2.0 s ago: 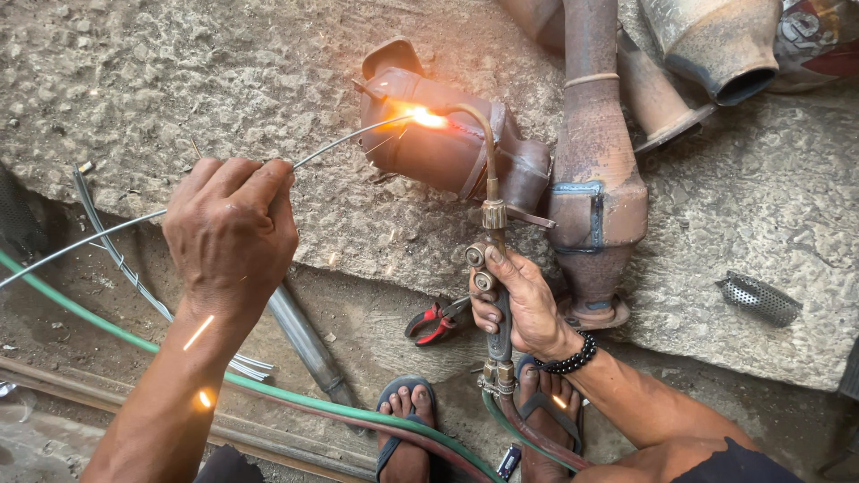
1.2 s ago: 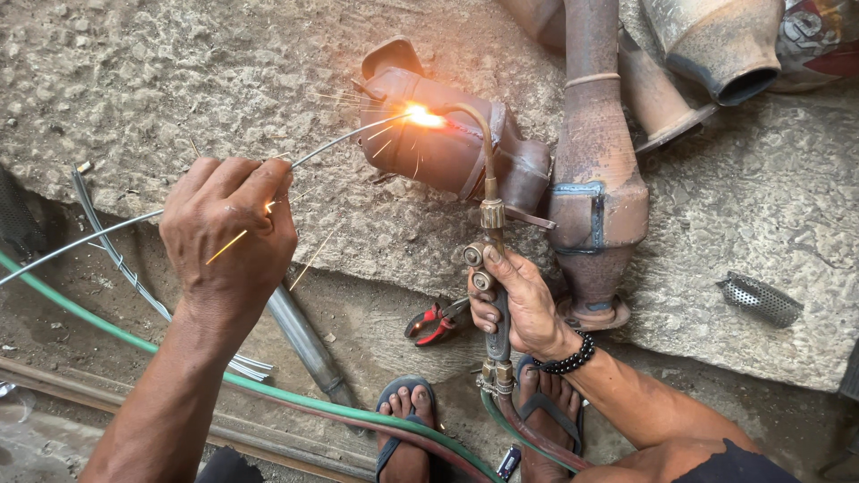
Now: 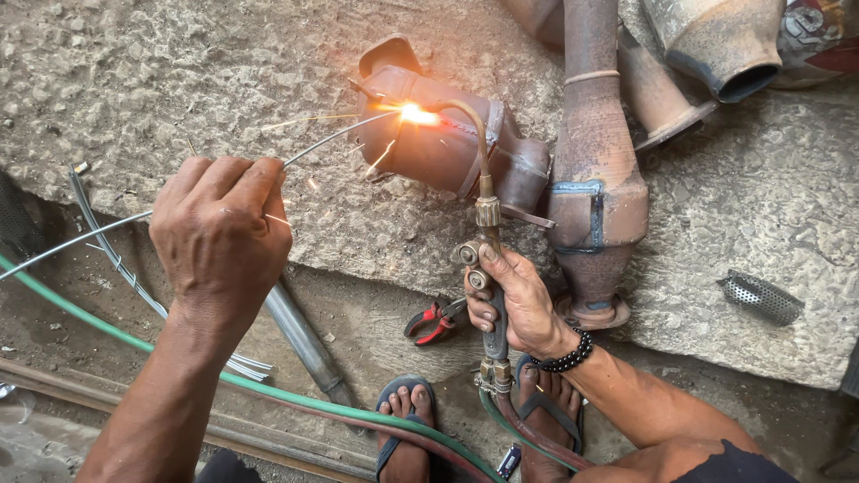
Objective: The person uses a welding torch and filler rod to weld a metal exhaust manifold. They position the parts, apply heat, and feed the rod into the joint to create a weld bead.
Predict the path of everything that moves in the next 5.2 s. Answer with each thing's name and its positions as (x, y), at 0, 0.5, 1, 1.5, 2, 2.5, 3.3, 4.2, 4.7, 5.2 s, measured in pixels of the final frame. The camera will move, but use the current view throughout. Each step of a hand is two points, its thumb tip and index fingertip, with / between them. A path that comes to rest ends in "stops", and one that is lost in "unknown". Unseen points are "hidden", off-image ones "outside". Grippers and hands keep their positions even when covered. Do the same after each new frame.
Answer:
gas welding torch: (489, 239) (487, 238) (485, 237) (486, 236) (485, 236) (487, 235) (486, 235) (486, 233) (487, 233) (520, 231)
thin metal filler rod: (201, 196) (201, 196) (199, 195) (199, 191) (183, 203) (199, 210) (200, 215) (201, 213) (196, 208) (176, 195)
left hand: (266, 174)/(273, 186) (272, 167)/(276, 184) (269, 164)/(272, 189) (270, 160)/(272, 174) (235, 167)/(236, 169) (276, 163)/(275, 190) (280, 158)/(280, 191) (280, 158)/(282, 187) (271, 154)/(271, 181) (224, 154)/(223, 151)
right hand: (483, 252)/(476, 266) (481, 252)/(475, 267) (481, 251)/(471, 264) (480, 249)/(465, 260) (479, 248)/(465, 261) (480, 248)/(467, 259) (479, 248)/(467, 258) (481, 247)/(471, 261) (481, 246)/(466, 256) (514, 250)/(495, 260)

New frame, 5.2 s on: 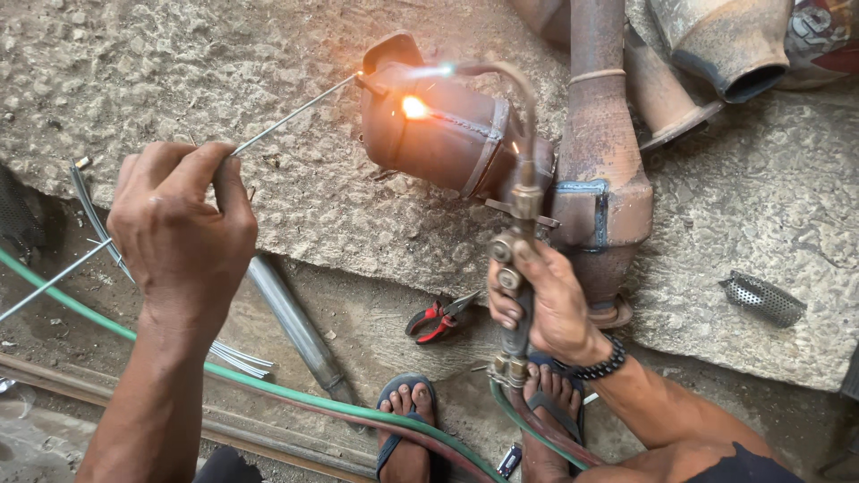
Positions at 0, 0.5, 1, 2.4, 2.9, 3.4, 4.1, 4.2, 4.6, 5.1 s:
gas welding torch: (525, 231) (693, 292) (775, 401) (516, 262) (515, 259) (562, 306) (560, 305) stops
thin metal filler rod: (180, 192) (234, 196) (211, 236) (205, 250) (347, 259) (400, 264) (407, 266) stops
red and black pliers: (439, 317) (439, 317) (436, 323) (421, 341) stops
left hand: (229, 152)/(228, 148) (225, 196)/(203, 177) (425, 352)/(420, 322) (213, 275)/(219, 265) (303, 316)/(313, 302) (353, 316)/(355, 303) (359, 317)/(361, 302) stops
right hand: (519, 250)/(499, 260) (692, 335)/(652, 325) (752, 430)/(735, 431) (492, 271)/(491, 263) (496, 271)/(494, 267) (543, 319)/(534, 304) (541, 316)/(534, 304) (540, 315)/(533, 305) (537, 319)/(532, 312) (536, 320)/(532, 312)

